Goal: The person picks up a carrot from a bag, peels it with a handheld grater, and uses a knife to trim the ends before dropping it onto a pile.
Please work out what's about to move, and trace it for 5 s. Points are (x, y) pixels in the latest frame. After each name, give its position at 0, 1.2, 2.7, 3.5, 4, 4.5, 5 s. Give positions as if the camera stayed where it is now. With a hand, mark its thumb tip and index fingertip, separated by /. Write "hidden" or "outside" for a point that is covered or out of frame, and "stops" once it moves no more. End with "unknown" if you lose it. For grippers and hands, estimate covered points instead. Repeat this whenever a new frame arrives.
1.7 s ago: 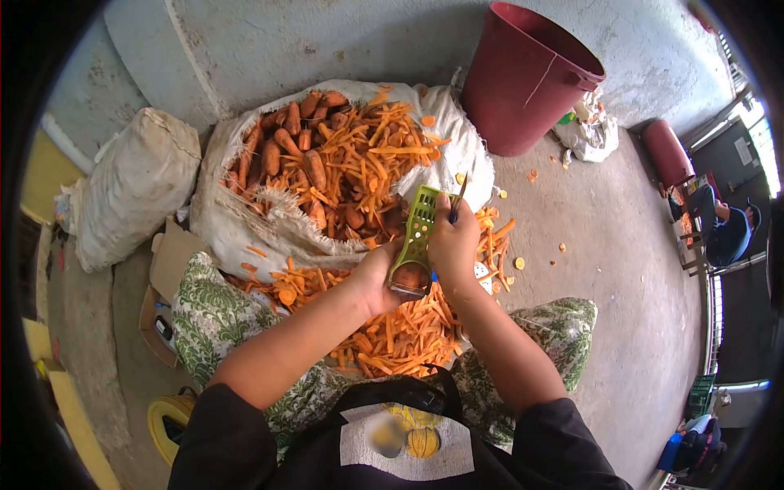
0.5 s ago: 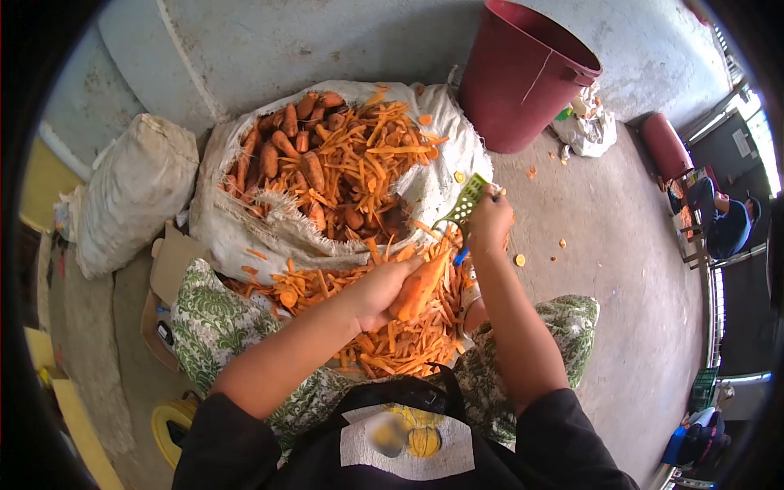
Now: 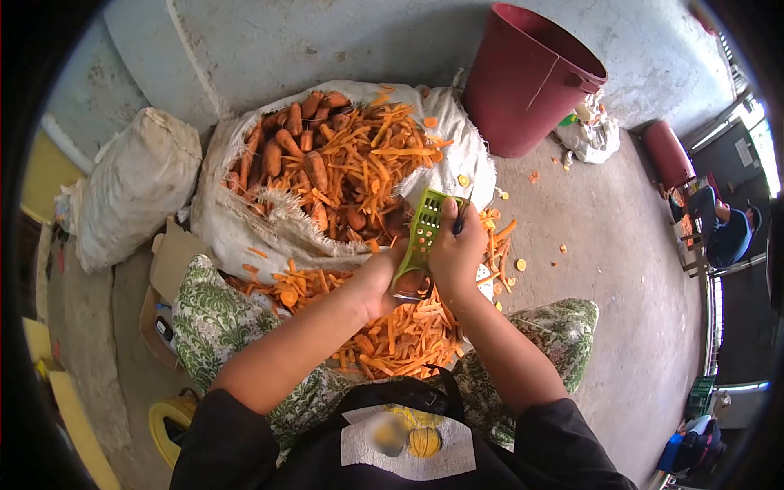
green handheld grater-peeler: (420, 239) (439, 219) (426, 278) (426, 283) (427, 288) (426, 283) (444, 247)
blue-handled knife: (461, 218) (457, 242) (445, 286) (426, 244) (430, 248) (431, 242) (463, 224)
short carrot: (410, 282) (413, 283) (433, 232) (396, 235) (400, 232) (403, 234) (413, 247)
left hand: (405, 238)/(426, 244) (418, 250)/(433, 270) (431, 263)/(433, 230) (397, 254)/(391, 226) (397, 246)/(395, 213) (395, 244)/(398, 219) (399, 261)/(404, 235)
right hand: (449, 200)/(446, 221) (463, 191)/(458, 201) (414, 249)/(411, 230) (427, 249)/(438, 247) (429, 254)/(437, 252) (429, 249)/(435, 249) (445, 218)/(436, 225)

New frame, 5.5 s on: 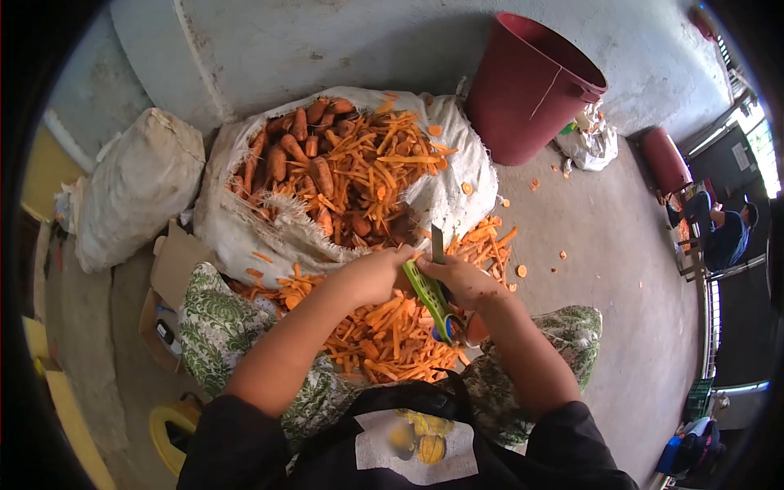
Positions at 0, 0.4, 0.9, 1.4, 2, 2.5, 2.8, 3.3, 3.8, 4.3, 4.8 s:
green handheld grater-peeler: (426, 294) (589, 99) (488, 238) (484, 262) (492, 264) (494, 264) (499, 261) (495, 250) (480, 220) (430, 239) (454, 209)
blue-handled knife: (439, 260) (608, 105) (508, 219) (485, 246) (492, 250) (492, 250) (499, 245) (489, 224) (506, 206) (466, 208) (481, 200)
short carrot: (407, 265) (577, 61) hidden hidden hidden hidden hidden hidden hidden hidden hidden
long thick carrot: hidden hidden hidden hidden hidden hidden (399, 207) (396, 139) (408, 257) (419, 278) (428, 286)
left hand: (394, 287)/(406, 259) (363, 274)/(381, 248) (363, 260)/(369, 241) (393, 243)/(393, 240) (407, 220)/(407, 220) (419, 213)/(416, 218) (389, 199)/(381, 197) (376, 90)/(415, 102) (402, 219)/(416, 235) (419, 234)/(438, 237) (429, 252)/(444, 269)
right hand: (419, 260)/(410, 269) (599, 74)/(588, 76) (490, 211)/(480, 213) (487, 248)/(488, 246) (499, 253)/(499, 249) (497, 251)/(500, 248) (504, 249)/(505, 245) (495, 223)/(496, 228) (496, 190)/(482, 203) (450, 201)/(439, 213) (480, 184)/(475, 199)

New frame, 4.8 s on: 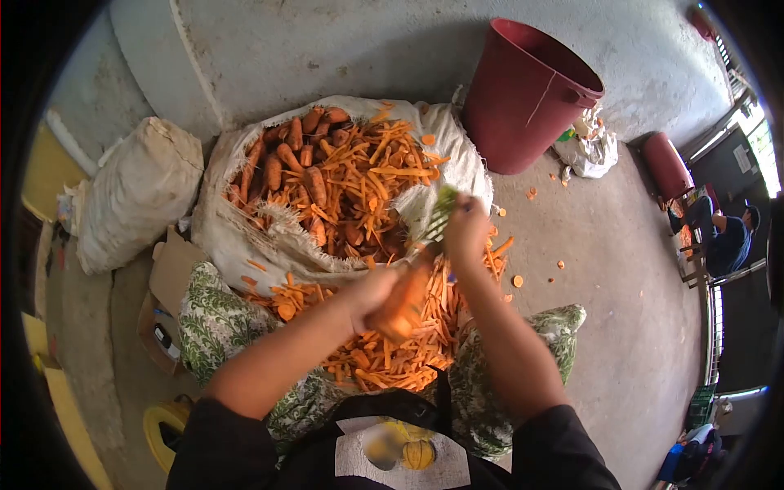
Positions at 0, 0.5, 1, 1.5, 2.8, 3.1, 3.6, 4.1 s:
green handheld grater-peeler: (436, 220) (406, 244) (478, 211) (410, 250) (471, 203) (407, 233) (473, 203) (401, 241)
blue-handled knife: (463, 211) (443, 216) (493, 226) (447, 220) (500, 195) (447, 208) (501, 197) (441, 214)
long thick carrot: (405, 298) (396, 290) (409, 299) (396, 295) (402, 303) (379, 290) (404, 298) (386, 290)
left hand: (407, 264)/(423, 281) (396, 244)/(414, 252) (413, 260)/(425, 282) (398, 248)/(419, 253) (398, 267)/(414, 289) (388, 245)/(408, 259) (401, 266)/(417, 286) (383, 245)/(406, 253)
right hand: (462, 194)/(458, 210) (427, 203)/(418, 221) (503, 190)/(495, 203) (430, 211)/(419, 222) (499, 180)/(496, 194) (431, 194)/(422, 210) (499, 183)/(494, 195) (423, 204)/(418, 221)

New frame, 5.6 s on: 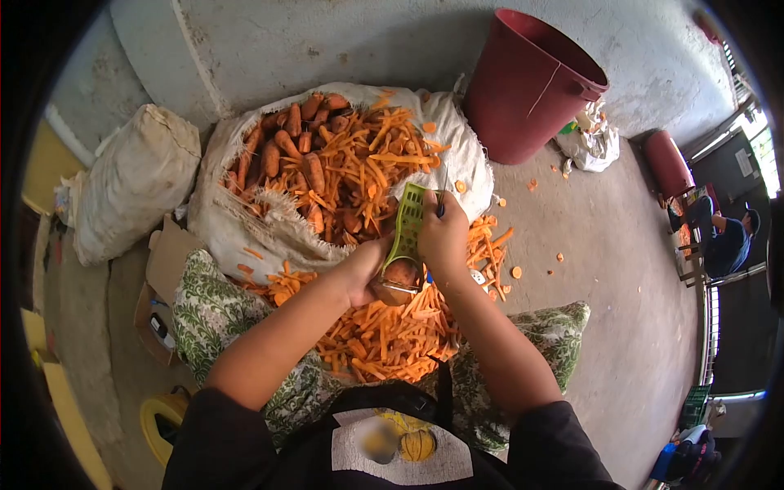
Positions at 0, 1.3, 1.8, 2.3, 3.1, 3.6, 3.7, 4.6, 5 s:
green handheld grater-peeler: (407, 233) (450, 197) (390, 229) (456, 197) (455, 196) (403, 232) (403, 236) (448, 214) (401, 234)
blue-handled knife: (440, 208) (484, 182) (427, 207) (483, 188) (494, 186) (439, 208) (440, 209) (477, 196) (443, 208)
long thick carrot: (397, 279) (381, 253) (378, 276) (395, 278) (379, 249) (390, 279) (393, 281) (386, 259) (380, 276)
left hand: (398, 233)/(419, 244) (380, 239)/(393, 247) (377, 224)/(399, 233) (394, 253)/(410, 277) (378, 224)/(395, 236) (395, 239)/(412, 248) (397, 244)/(415, 255) (384, 228)/(402, 248) (385, 229)/(409, 239)
right hand: (428, 192)/(429, 213) (477, 164)/(475, 179) (404, 194)/(404, 207) (477, 174)/(476, 189) (478, 168)/(469, 178) (417, 195)/(412, 206) (420, 198)/(418, 211) (467, 179)/(474, 193) (419, 193)/(421, 216)

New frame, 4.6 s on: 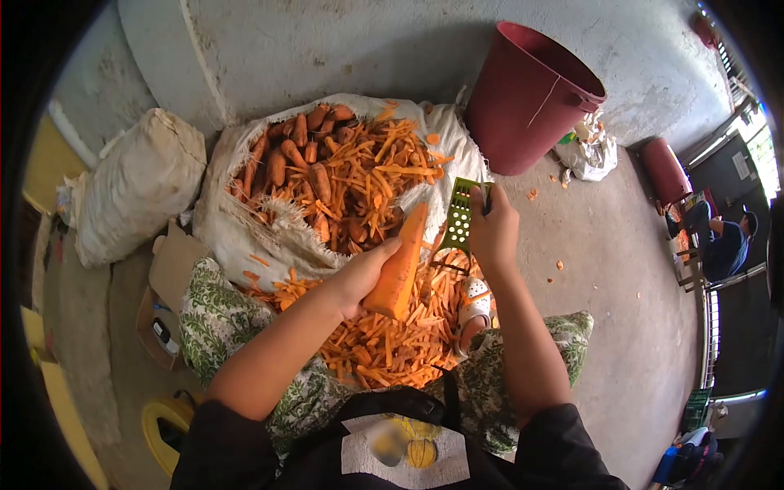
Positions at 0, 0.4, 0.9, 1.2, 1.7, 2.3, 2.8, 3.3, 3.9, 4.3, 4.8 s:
green handheld grater-peeler: (458, 223) (415, 242) (504, 193) (448, 223) (431, 273) (385, 318) (428, 261) (438, 262) (426, 277) stops
blue-handled knife: (485, 206) (454, 217) (536, 191) (473, 197) (436, 235) (414, 324) (453, 216) (448, 220) (430, 234) (436, 236) (438, 227)
long thick carrot: (399, 266) (394, 282) (415, 285) (401, 242) (402, 245) (397, 253) (407, 232) (405, 229) (404, 224) (410, 232) (409, 240)
left hand: (399, 236)/(414, 255) (400, 237)/(422, 247) (415, 263)/(427, 272) (403, 275)/(393, 246) (394, 276)/(388, 252) (391, 229)/(414, 240) (372, 248)/(375, 230) (399, 261)/(399, 237) (394, 255)/(392, 230) (400, 259)/(396, 233) (395, 269)/(397, 245)
right hand: (476, 190)/(482, 204) (432, 203)/(434, 225) (529, 176)/(521, 184) (459, 188)/(467, 195) (423, 234)/(433, 236) (369, 277)/(361, 246) (429, 217)/(425, 218) (443, 227)/(452, 220) (430, 239)/(442, 236) (430, 245)/(442, 234) (429, 238)/(433, 228)

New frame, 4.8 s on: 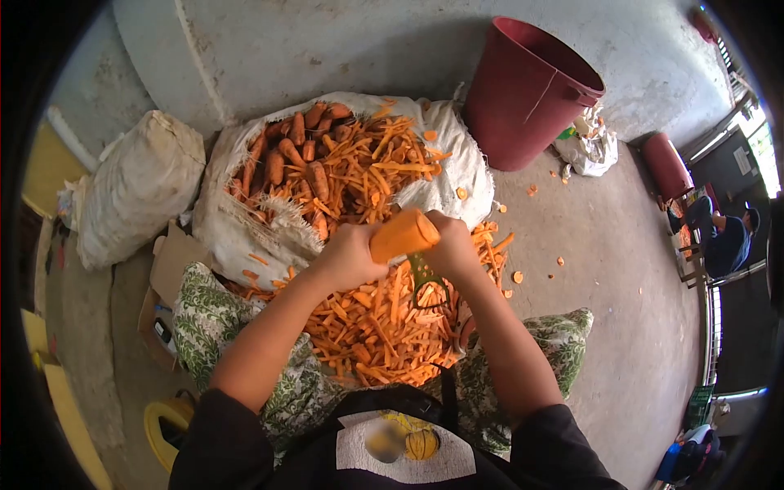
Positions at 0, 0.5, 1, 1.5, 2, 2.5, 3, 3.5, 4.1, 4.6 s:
green handheld grater-peeler: (424, 274) (429, 259) (424, 275) (435, 253) (419, 246) (455, 229) (428, 220) (448, 213) (538, 200) (591, 211)
blue-handled knife: (432, 223) (434, 214) (419, 235) (423, 232) (426, 229) (480, 203) (459, 215) (484, 205) (571, 209) (622, 223)
long thick carrot: (402, 236) (398, 241) (379, 226) (407, 277) (394, 271) (389, 250) (400, 254) (399, 253) (372, 314) (555, 66)
left hand: (388, 266)/(390, 241) (393, 263)/(399, 236) (364, 241)/(362, 219) (396, 264)/(397, 247) (372, 254)/(380, 240) (372, 277)/(364, 253) (377, 280)/(372, 258) (376, 280)/(374, 252) (349, 324)/(379, 303) (536, 46)/(540, 24)
right hand: (422, 234)/(426, 224) (420, 216)/(429, 219) (417, 240)/(424, 233) (439, 243)/(444, 247) (420, 236)/(428, 238) (467, 197)/(474, 203) (441, 200)/(456, 203) (467, 192)/(480, 199) (559, 179)/(560, 184) (615, 195)/(613, 199)

